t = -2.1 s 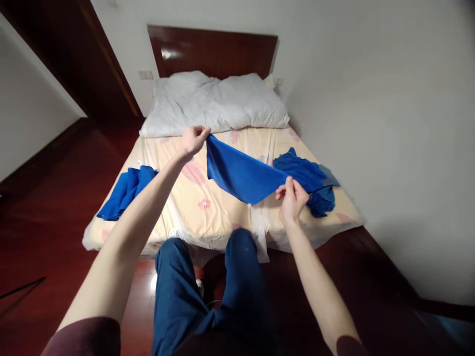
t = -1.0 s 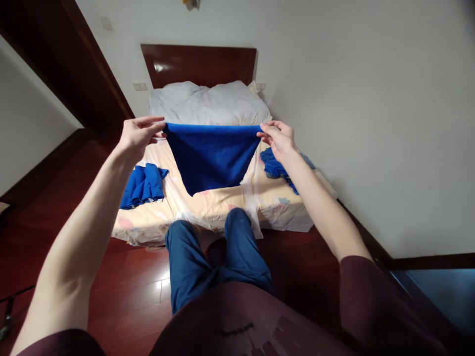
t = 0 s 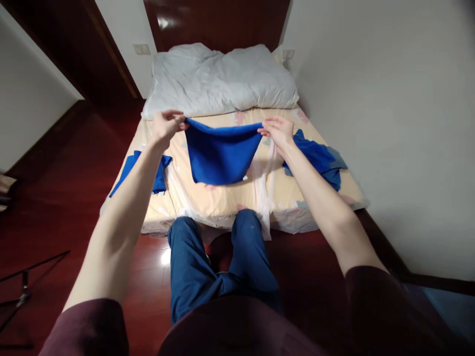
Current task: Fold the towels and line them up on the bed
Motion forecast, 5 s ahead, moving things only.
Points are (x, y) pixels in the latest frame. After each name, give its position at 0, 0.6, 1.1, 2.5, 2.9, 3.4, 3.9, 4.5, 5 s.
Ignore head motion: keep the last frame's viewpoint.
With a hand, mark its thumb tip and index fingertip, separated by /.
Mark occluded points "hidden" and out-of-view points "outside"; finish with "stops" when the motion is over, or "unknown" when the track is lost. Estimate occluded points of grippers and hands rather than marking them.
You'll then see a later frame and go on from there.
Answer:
blue towel: (221, 153) (223, 176) (225, 178) (225, 180) (224, 182) (224, 182) (224, 181) (225, 177) (225, 177)
left hand: (189, 116)/(183, 114) (203, 195)/(200, 195) (201, 198)/(198, 200) unknown
right hand: (260, 119)/(264, 119) (245, 192)/(249, 196) (249, 198)/(250, 198) (245, 188)/(247, 190) (242, 162)/(242, 165) (243, 157)/(242, 159) (241, 155)/(242, 157) (230, 159)/(231, 154) (233, 162)/(237, 156)

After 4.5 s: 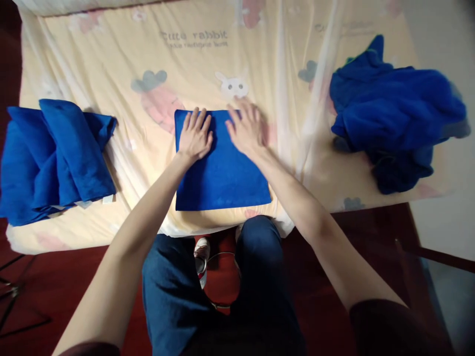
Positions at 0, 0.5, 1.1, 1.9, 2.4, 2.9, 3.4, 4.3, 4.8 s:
blue towel: (221, 163) (221, 163) (221, 163) (221, 163) (221, 163) (221, 163) (218, 163) (219, 174) (218, 175)
left hand: (213, 130)/(209, 114) (205, 126)/(197, 118) (221, 179)/(216, 158) (182, 232)/(176, 208) (171, 255)/(177, 242) (175, 226)/(175, 210) (175, 218)/(181, 204) (174, 230)/(186, 217) (172, 229)/(185, 215)
right hand: (230, 121)/(230, 108) (235, 125)/(242, 110) (228, 174)/(228, 154) (266, 214)/(261, 194) (264, 246)/(256, 232) (268, 212)/(267, 198) (267, 208)/(261, 195) (265, 216)/(258, 213) (269, 215)/(258, 204)

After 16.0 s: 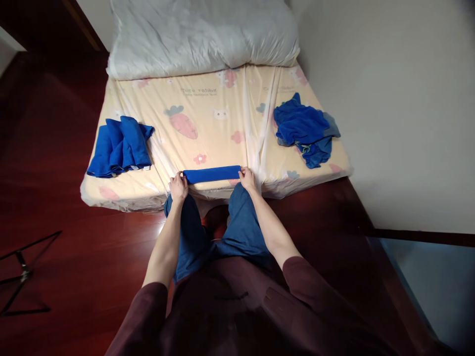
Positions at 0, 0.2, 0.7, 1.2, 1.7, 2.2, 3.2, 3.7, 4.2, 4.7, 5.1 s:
blue towel: (212, 174) (216, 173) (214, 173) (217, 173) (216, 173) (203, 162) (157, 146) (154, 144) (143, 138) stops
left hand: (184, 177)/(183, 172) (196, 182)/(195, 171) (192, 185)/(194, 172) (195, 178)/(198, 170) (194, 180)/(199, 172) (194, 178)/(192, 160) (155, 163)/(155, 160) (153, 166)/(140, 158) (192, 216)/(183, 201) (188, 190)/(179, 188) (188, 189)/(179, 188)
right hand: (240, 171)/(239, 169) (237, 175)/(235, 167) (230, 180)/(230, 172) (232, 167)/(237, 170) (231, 164)/(234, 165) (200, 155)/(198, 145) (136, 134)/(121, 125) (139, 135)/(134, 103) (231, 204)/(228, 204) (267, 163)/(269, 155) (282, 149)/(281, 147)

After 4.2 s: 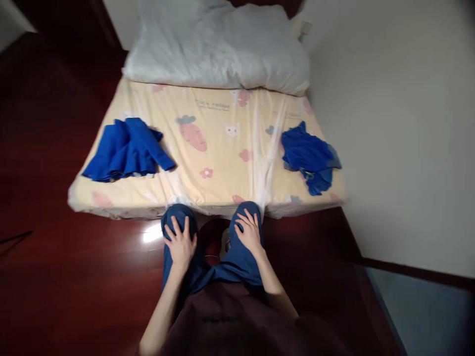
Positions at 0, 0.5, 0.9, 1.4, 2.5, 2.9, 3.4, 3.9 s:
blue towel: (308, 153) (308, 153) (310, 153) (265, 187) (249, 232) (268, 283) (256, 251) (229, 257)
left hand: (194, 234)/(186, 218) (193, 205)/(183, 202) (193, 204)/(182, 202) (195, 212)/(192, 202) (227, 274)/(237, 267) (213, 243)/(214, 240) (156, 249)/(170, 237) (100, 264)/(105, 258)
right hand: (237, 226)/(233, 225) (275, 187)/(278, 179) (290, 174)/(288, 172) (230, 221)/(221, 219) (239, 300)/(237, 307) (330, 304)/(331, 306) (327, 253)/(329, 243) (309, 245)/(310, 243)

